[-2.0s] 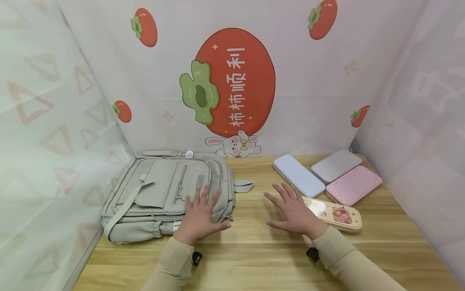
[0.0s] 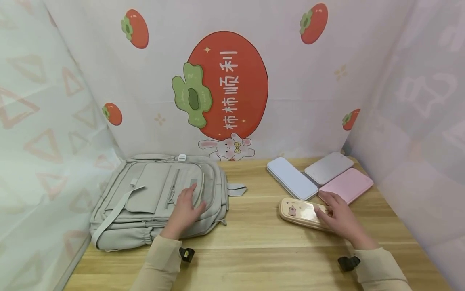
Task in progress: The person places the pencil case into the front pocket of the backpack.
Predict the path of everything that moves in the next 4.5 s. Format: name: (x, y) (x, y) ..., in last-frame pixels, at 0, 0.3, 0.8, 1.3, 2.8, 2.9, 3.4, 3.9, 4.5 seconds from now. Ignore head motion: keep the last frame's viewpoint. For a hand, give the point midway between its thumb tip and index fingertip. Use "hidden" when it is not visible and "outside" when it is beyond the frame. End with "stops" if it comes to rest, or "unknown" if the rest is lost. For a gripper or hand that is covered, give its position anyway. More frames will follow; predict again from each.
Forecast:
left hand: (199, 194) (198, 191) (198, 184) (199, 182) (199, 189) (199, 189) (198, 187) (193, 182) (185, 176)
right hand: (318, 202) (324, 203) (334, 206) (339, 209) (347, 218) (347, 218) (346, 220) (348, 219) (347, 214)

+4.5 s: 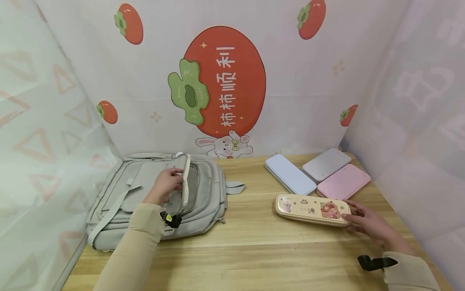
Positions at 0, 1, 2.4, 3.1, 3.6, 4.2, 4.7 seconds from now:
cream cartoon pencil case: (313, 209) (302, 201) (253, 187) (234, 188) (218, 190) (208, 194) (202, 196)
left hand: (183, 175) (163, 168) (154, 166) stops
right hand: (346, 210) (335, 204) (282, 184) (262, 184) (247, 185) (236, 189) (228, 191)

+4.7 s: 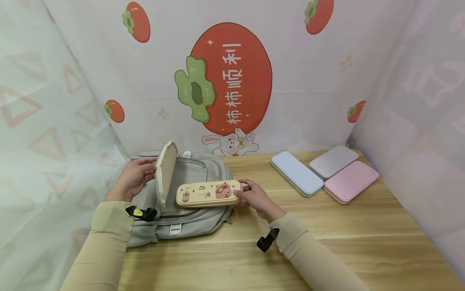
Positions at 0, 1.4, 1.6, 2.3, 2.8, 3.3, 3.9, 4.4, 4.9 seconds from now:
cream cartoon pencil case: (209, 193) (201, 197) (200, 196) (192, 197) (187, 196) (183, 196) (176, 196) (171, 196) (170, 197)
left hand: (159, 162) (165, 173) (162, 171) (163, 168) (160, 162) (162, 161) stops
right hand: (235, 188) (228, 192) (226, 191) (217, 190) (211, 190) (207, 191) (200, 190) (196, 191) (193, 191)

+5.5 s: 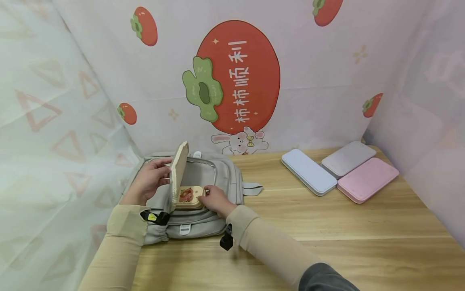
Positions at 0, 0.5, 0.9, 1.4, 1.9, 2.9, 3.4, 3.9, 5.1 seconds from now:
right hand: (200, 194) (207, 188) (223, 181) (238, 176) (251, 173) (281, 169) (296, 167) (314, 166) (328, 170)

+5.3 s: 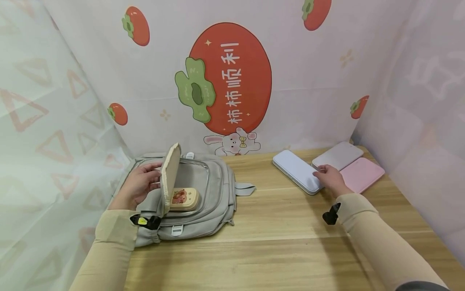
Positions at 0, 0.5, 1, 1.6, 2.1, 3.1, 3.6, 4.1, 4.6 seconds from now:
light blue pencil case: (298, 171) (298, 171) (298, 171) (298, 169) (299, 161) (300, 161) (297, 161) (292, 163) (286, 163)
right hand: (318, 171) (314, 177) (314, 182) (313, 178) (325, 167) (326, 164) (325, 163) (321, 160) (316, 159)

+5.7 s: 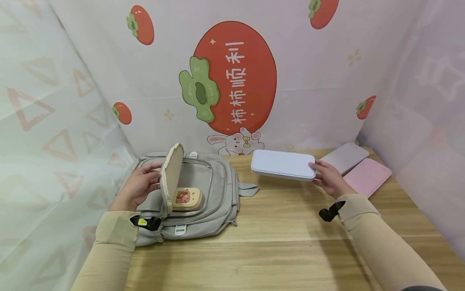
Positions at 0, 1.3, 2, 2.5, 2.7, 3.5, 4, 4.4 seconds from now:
light blue pencil case: (283, 165) (267, 166) (257, 168) (250, 168) (248, 168) (240, 172) (235, 172) (232, 173)
right hand: (312, 162) (295, 162) (286, 163) (278, 163) (276, 164) (266, 165) (261, 166) (258, 166)

